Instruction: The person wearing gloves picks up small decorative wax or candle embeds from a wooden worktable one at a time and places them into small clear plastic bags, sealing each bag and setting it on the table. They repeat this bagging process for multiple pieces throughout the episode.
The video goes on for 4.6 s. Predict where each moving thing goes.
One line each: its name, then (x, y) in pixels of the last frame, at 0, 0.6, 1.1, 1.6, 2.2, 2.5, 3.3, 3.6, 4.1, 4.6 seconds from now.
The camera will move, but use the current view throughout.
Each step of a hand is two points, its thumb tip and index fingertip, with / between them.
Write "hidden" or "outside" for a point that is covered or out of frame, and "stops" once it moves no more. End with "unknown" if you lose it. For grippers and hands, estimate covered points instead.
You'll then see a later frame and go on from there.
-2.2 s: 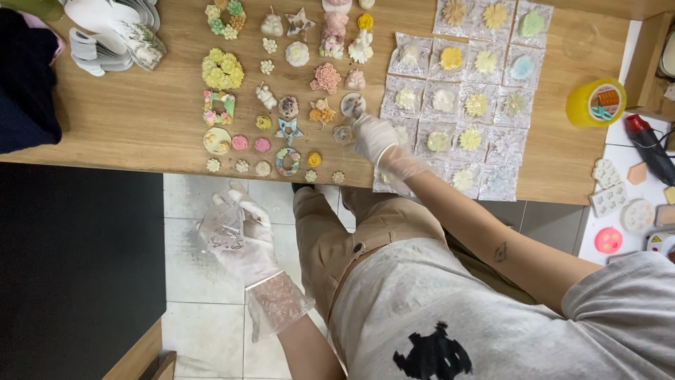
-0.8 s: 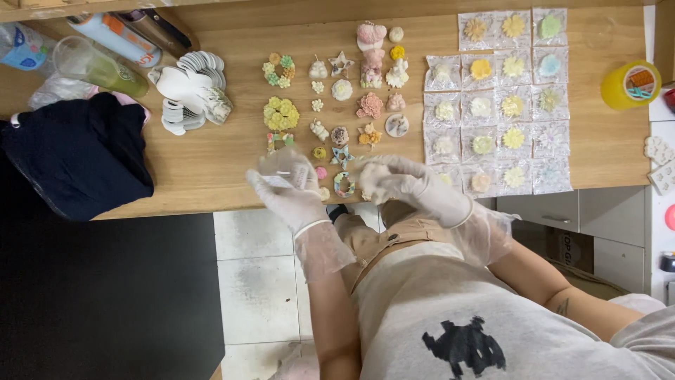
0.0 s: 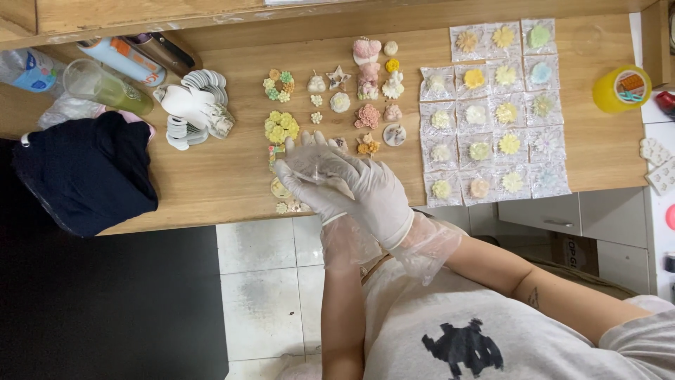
small printed clear plastic bag: (314, 164) (310, 153) (317, 169) (357, 194) (395, 170) (401, 169) (402, 184) (408, 192) (418, 202) (423, 187)
round pale beige wax piece: (342, 169) (317, 160) (317, 171) hidden hidden hidden hidden hidden hidden hidden
left hand: (277, 166)/(287, 141) (273, 160)/(284, 127) (277, 165)/(297, 128) (329, 179)/(364, 156) (364, 164)/(362, 144) (365, 169)/(362, 154) (378, 172)/(361, 131) (385, 177)/(385, 163) (395, 180)/(398, 166) (399, 177)/(403, 161)
right hand: (338, 192)/(330, 162) (329, 233)/(327, 174) (380, 209)/(376, 169) (383, 219)/(361, 193) (417, 156)/(412, 151) (421, 141)/(414, 136) (419, 150)/(413, 152) (433, 158)/(429, 158) (427, 183)/(423, 172) (443, 175)/(436, 164)

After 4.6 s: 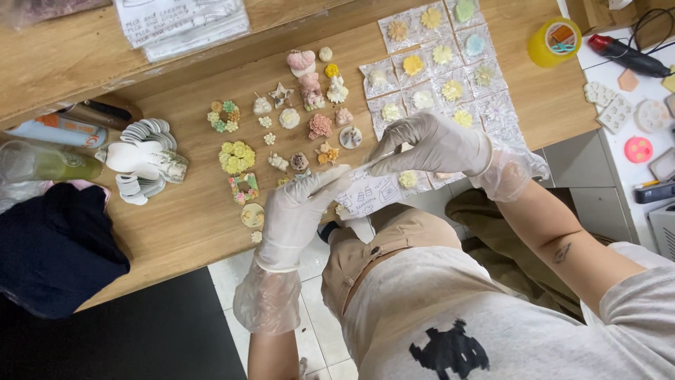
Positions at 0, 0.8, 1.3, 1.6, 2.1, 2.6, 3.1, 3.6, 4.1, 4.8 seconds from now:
small printed clear plastic bag: (369, 190) (400, 147) (437, 160) (441, 158) (427, 158) (414, 154) (412, 146) (397, 43) (366, 41) (363, 22)
round pale beige wax piece: hidden hidden (423, 153) (427, 154) (414, 158) (410, 156) (403, 153) (394, 52) (365, 47) hidden
left hand: (344, 187)/(342, 170) (371, 142)/(382, 133) (404, 132)/(430, 124) (406, 134)/(424, 125) (395, 144)/(410, 137) (403, 167)/(411, 158) (400, 166)/(405, 153) (355, 174)/(350, 165) (337, 201)/(333, 194) (329, 203)/(325, 193)
right hand: (384, 174)/(375, 164) (401, 177)/(382, 159) (453, 133)/(444, 128) (455, 126)/(450, 124) (434, 132)/(438, 127) (432, 131)/(428, 130) (423, 129)/(415, 129) (407, 26)/(404, 38) (372, 21)/(375, 21) (351, 46)/(353, 20)

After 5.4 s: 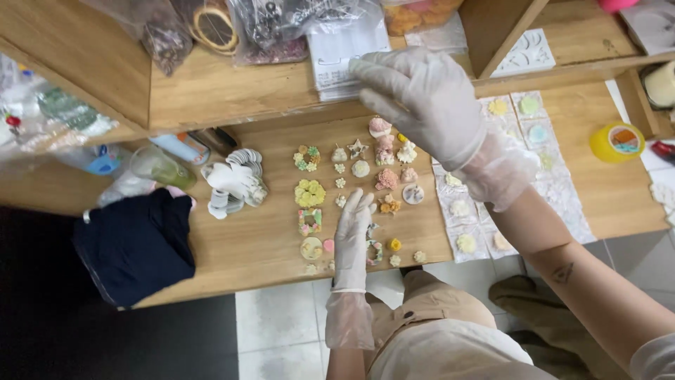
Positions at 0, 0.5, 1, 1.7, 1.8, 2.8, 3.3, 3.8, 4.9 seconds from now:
small printed clear plastic bag: (346, 55) (339, 49) (339, 44) (465, 138) (459, 208) (445, 172) (442, 174) (424, 173) (449, 180)
left hand: (362, 211)/(361, 193) (338, 186)/(331, 154) (355, 122)/(338, 85) (403, 163)/(383, 99) (410, 176)/(429, 137) (426, 181)/(438, 179) (431, 197)/(448, 190) (410, 192)/(425, 180) (450, 201)/(413, 161)
right hand: (368, 98)/(359, 71) (349, 91)/(340, 73) (360, 67)/(360, 65) (503, 128)/(500, 121) (477, 184)/(476, 171) (475, 201)/(490, 181) (447, 198)/(453, 194) (459, 204)/(458, 195) (453, 208)/(459, 195)

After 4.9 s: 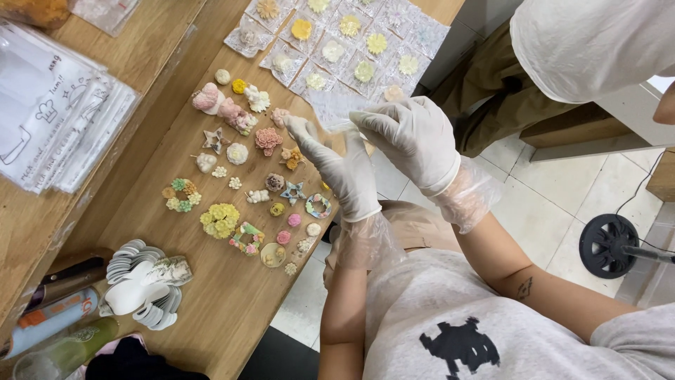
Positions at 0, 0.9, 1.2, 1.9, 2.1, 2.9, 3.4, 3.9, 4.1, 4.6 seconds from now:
small printed clear plastic bag: (335, 111) (328, 119) (329, 120) (331, 127) (332, 130) (340, 171) (318, 189) (325, 211) (319, 216) (244, 326)
left hand: (352, 124)/(288, 119) (313, 120)/(311, 98) (338, 123)/(300, 104) (327, 117)/(288, 105) (319, 121)/(285, 108) (344, 172)/(300, 157) (280, 214)/(297, 190) (295, 199)/(315, 183) (290, 213)/(299, 193) (213, 344)/(220, 308)
right hand: (362, 132)/(356, 118) (358, 142)/(347, 107) (353, 129)/(350, 114) (350, 136)/(349, 125) (350, 139)/(350, 126) (346, 159)/(348, 153) (332, 186)/(332, 180) (329, 202)/(321, 193) (331, 208)/(322, 197) (349, 145)/(346, 135)

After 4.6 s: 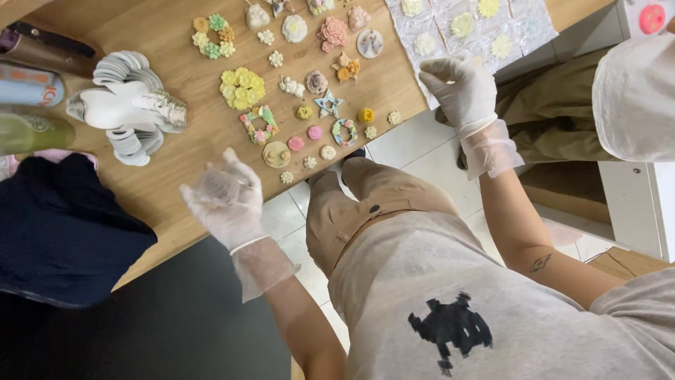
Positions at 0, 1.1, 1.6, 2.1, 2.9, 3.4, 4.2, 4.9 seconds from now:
small printed clear plastic bag: (218, 190) (235, 248) (246, 209) (293, 114) (340, 77) (313, 72) (292, 101) (327, 144)
round wax piece with dark purple flecks: (316, 81) hidden hidden hidden (348, 72) (320, 80) (295, 92) hidden
left hand: (181, 186)/(204, 160) (204, 256)/(223, 221) (214, 209)/(234, 183) (253, 99)/(275, 102) (305, 67)/(323, 58) (271, 63)/(282, 31) (242, 100)/(267, 43) (294, 147)/(310, 123)
right hand: (421, 78)/(423, 66) (297, 91)/(302, 77) (296, 82)/(296, 67) (433, 54)/(418, 42) (359, 91)/(371, 68) (337, 147)/(341, 85) (369, 179)/(362, 146) (358, 155)/(347, 132)

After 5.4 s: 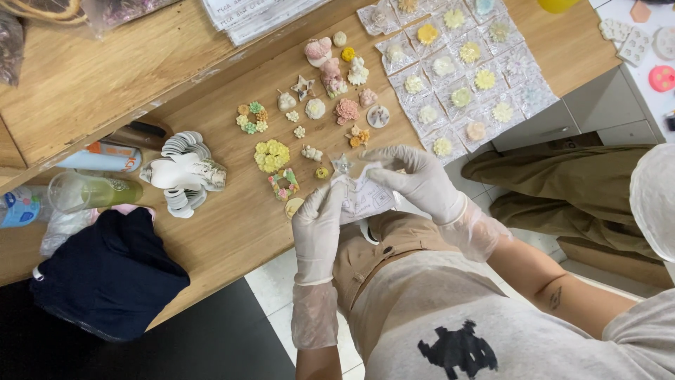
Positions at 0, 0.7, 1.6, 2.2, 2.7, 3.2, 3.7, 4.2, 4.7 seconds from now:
small printed clear plastic bag: (364, 195) (366, 187) (395, 185) (424, 182) (430, 167) (397, 160) (409, 187) (416, 217) (433, 193)
round wax piece with dark purple flecks: hidden hidden hidden hidden hidden (403, 152) (415, 186) (421, 218) (434, 194)
left hand: (339, 189)/(342, 178) (327, 180)/(325, 158) (380, 171)/(368, 138) (410, 154)/(415, 147) (412, 148)/(415, 127) (379, 160)/(398, 160) (390, 179)/(399, 175) (404, 207)/(409, 207) (416, 192)/(408, 174)
right hand: (374, 177)/(369, 165) (380, 153)/(369, 147) (403, 158)/(399, 148) (447, 160)/(447, 153) (449, 157)/(452, 154) (414, 200)/(415, 168) (426, 172)/(423, 171) (437, 205)/(429, 205) (452, 197)/(445, 194)

